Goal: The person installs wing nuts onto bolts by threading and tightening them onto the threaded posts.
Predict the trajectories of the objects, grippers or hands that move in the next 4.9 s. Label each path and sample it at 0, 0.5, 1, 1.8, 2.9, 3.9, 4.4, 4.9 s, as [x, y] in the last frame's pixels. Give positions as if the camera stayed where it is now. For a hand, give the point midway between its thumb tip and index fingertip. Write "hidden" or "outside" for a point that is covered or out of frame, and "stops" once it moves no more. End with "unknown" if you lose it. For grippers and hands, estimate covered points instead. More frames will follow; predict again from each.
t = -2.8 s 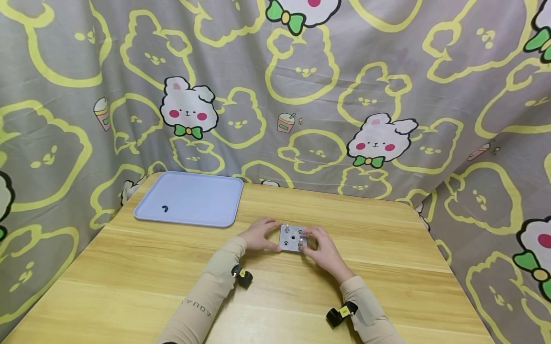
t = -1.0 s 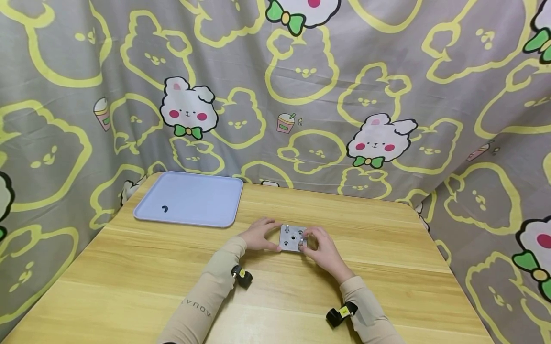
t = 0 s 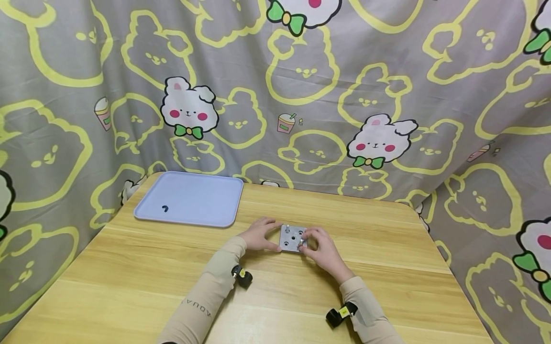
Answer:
right hand: [302, 246] [305, 248] [302, 247] [302, 248] [313, 232] [306, 244] stops

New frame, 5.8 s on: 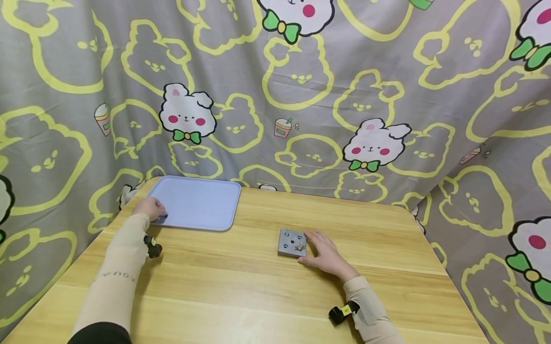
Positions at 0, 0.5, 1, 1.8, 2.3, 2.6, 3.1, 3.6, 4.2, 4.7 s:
black wing nut: [163, 216] [171, 199] [185, 181] [243, 174] [251, 191] [261, 199] [270, 204] [284, 214] [293, 219] [297, 213]
left hand: [161, 214] [169, 199] [182, 182] [240, 177] [248, 194] [258, 202] [267, 208] [281, 215] [290, 220] [292, 212]
right hand: [302, 246] [302, 247] [302, 247] [302, 247] [303, 247] [304, 247] [306, 235] [295, 216] [294, 221] [298, 217]

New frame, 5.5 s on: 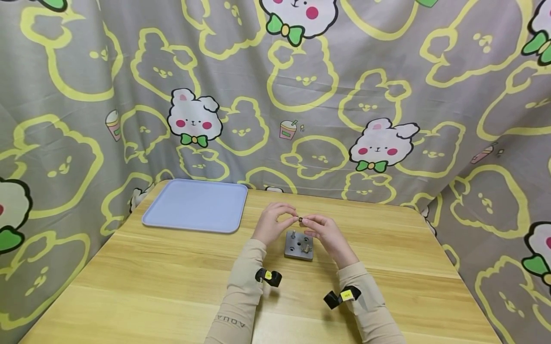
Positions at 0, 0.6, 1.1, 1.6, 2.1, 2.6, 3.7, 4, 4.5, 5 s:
black wing nut: [300, 219] [299, 219] [300, 221] [300, 219] [285, 211] [287, 216] [294, 230] stops
left hand: [298, 218] [296, 218] [298, 220] [297, 219] [282, 211] [283, 216] [292, 229] stops
right hand: [302, 221] [304, 219] [305, 221] [305, 220] [314, 218] [310, 242] [309, 247] stops

